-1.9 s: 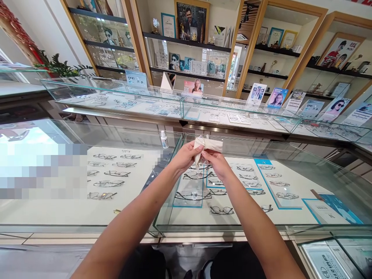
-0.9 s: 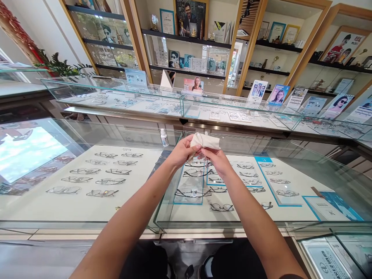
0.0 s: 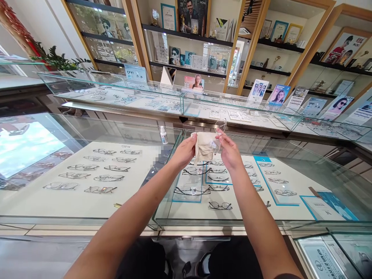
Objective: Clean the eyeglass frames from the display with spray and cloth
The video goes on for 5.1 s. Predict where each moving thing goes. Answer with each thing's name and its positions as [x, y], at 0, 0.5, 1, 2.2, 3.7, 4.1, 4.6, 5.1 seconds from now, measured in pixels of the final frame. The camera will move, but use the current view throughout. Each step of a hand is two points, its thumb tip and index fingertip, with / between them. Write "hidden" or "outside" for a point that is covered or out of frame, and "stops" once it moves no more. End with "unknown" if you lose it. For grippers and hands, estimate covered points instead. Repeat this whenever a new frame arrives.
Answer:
cream cleaning cloth: [205, 146] [205, 154] [203, 153] [207, 151] [204, 158] [193, 140] [147, 147] [146, 159]
thin rose-gold eyeglasses: [217, 136] [209, 138] [209, 138] [213, 138] [210, 138] [229, 133] [228, 135] [225, 138]
left hand: [198, 134]/[206, 140] [208, 143]/[210, 153] [211, 146]/[211, 149] [212, 153]/[214, 148] [208, 144]/[211, 146] [185, 129]/[188, 136] [146, 132]/[145, 137] [150, 142]/[145, 139]
right hand: [218, 138]/[216, 139] [210, 141]/[207, 142] [209, 142]/[205, 141] [212, 141]/[210, 142] [208, 143]/[206, 143] [229, 134]/[228, 135] [230, 137]/[228, 137] [228, 140]/[226, 143]

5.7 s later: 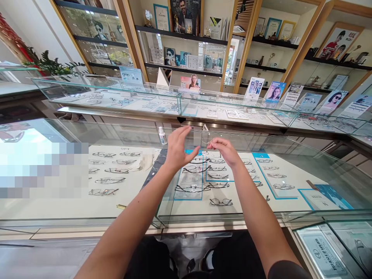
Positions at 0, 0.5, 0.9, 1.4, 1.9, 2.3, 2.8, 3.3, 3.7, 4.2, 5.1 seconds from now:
thin rose-gold eyeglasses: [205, 139] [201, 143] [201, 143] [204, 133] [204, 103] [201, 101] [199, 101] [200, 101] [200, 102] stops
left hand: [197, 146]/[192, 129] [204, 150]/[200, 135] [204, 149]/[197, 136] [201, 136]/[190, 122] [198, 105]/[177, 88] [198, 109]/[179, 95] [194, 108]/[175, 91] [192, 107]/[177, 94] [194, 108]/[178, 94] [195, 108]/[179, 96] [196, 109]/[182, 99]
right hand: [212, 144]/[210, 148] [210, 147]/[210, 153] [210, 146]/[211, 151] [223, 124]/[220, 124] [231, 122]/[235, 107] [214, 117]/[224, 102] [213, 112]/[223, 101] [213, 111]/[223, 103] [214, 113]/[221, 106] [214, 112]/[223, 108] [216, 110]/[225, 104]

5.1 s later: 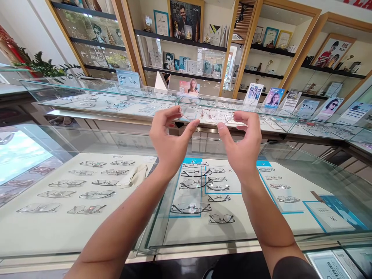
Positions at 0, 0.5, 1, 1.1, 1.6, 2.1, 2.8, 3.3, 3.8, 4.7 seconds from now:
thin rose-gold eyeglasses: [206, 115] [202, 114] [204, 113] [204, 113] [204, 116] [205, 115] [205, 119] [209, 127] [210, 132] [207, 129]
left hand: [198, 121]/[181, 110] [197, 121]/[177, 107] [197, 122]/[179, 104] [198, 122]/[179, 104] [199, 123]/[181, 107] [199, 123]/[181, 107] [205, 128]/[190, 107] [212, 137]/[205, 116] [213, 138]/[203, 114] [208, 133]/[205, 141]
right hand: [222, 124]/[232, 117] [225, 121]/[228, 119] [238, 119]/[234, 117] [236, 119]/[233, 118] [235, 119]/[234, 119] [234, 117]/[230, 115] [229, 121]/[225, 120] [217, 131]/[217, 136] [214, 133]/[213, 138] [209, 131]/[206, 133]

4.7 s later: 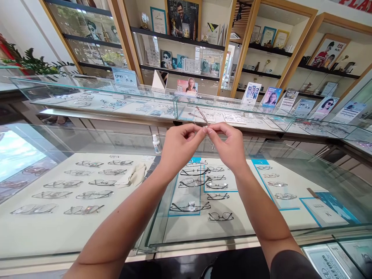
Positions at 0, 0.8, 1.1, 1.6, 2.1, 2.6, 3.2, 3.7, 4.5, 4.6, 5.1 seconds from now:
thin rose-gold eyeglasses: [206, 126] [202, 172] [195, 190] [191, 192] stops
black thin-rimmed eyeglasses: [192, 183] [192, 183] [192, 183] [192, 183] [198, 182] [196, 159] [201, 159] [202, 158] [210, 159] [212, 160] [213, 157]
left hand: [208, 131]/[204, 139] [196, 178]/[194, 181] [194, 191]/[192, 193] [193, 191]/[192, 193] [196, 179]/[196, 181] [197, 158]/[195, 159] [201, 162]/[199, 158] [199, 160]/[197, 155] [206, 168]/[203, 163] stops
right hand: [208, 129]/[205, 131] [229, 146]/[228, 155] [220, 150]/[230, 163] [213, 156]/[229, 164] [215, 152]/[230, 166] [211, 157]/[224, 168] [202, 165]/[203, 165] [211, 157]/[211, 160] [207, 160]/[211, 158] [207, 160]/[212, 156] [215, 158]/[221, 145]

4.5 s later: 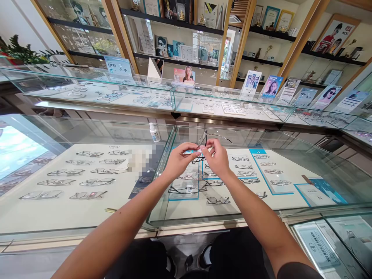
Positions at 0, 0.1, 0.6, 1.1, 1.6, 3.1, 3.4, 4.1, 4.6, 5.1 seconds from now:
black thin-rimmed eyeglasses: [205, 144] [207, 144] [208, 142] [181, 133] [185, 138] [201, 149] [205, 142] [197, 144] [189, 151] [196, 146]
small white spray bottle: [154, 133] [154, 133] [154, 133] [154, 133] [154, 133] [155, 132] [152, 127] [173, 146] [183, 150] [186, 152]
left hand: [201, 153]/[199, 149] [203, 154]/[201, 151] [201, 153]/[199, 150] [183, 137]/[180, 136] [188, 141]/[185, 138] [166, 138]/[162, 132] [162, 134]/[162, 132] [160, 126]/[176, 148] [185, 141]/[186, 154] [189, 143]/[189, 156]
right hand: [202, 146]/[207, 144] [203, 146]/[208, 142] [211, 144]/[216, 132] [207, 142]/[215, 140] [203, 147]/[208, 138] [203, 146]/[199, 146] [208, 142]/[204, 143] [203, 144]/[198, 152] [195, 154]/[191, 163] [201, 148]/[197, 155]

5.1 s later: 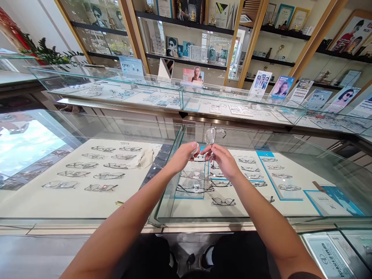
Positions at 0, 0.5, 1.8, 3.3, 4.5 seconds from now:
cream cleaning cloth: [142, 159] [142, 159] [142, 159] [135, 143] [202, 154]
black thin-rimmed eyeglasses: [210, 145] [214, 142] [220, 139] [222, 139] [219, 140]
small white spray bottle: [195, 151] [200, 154] [159, 133] [161, 138] [161, 138]
left hand: [198, 142]/[197, 155] [205, 150]/[199, 162] [166, 137]/[164, 135] [132, 131]/[136, 133] [201, 140]/[198, 147]
right hand: [210, 148]/[205, 155] [215, 145]/[209, 151] [221, 141]/[214, 145] stops

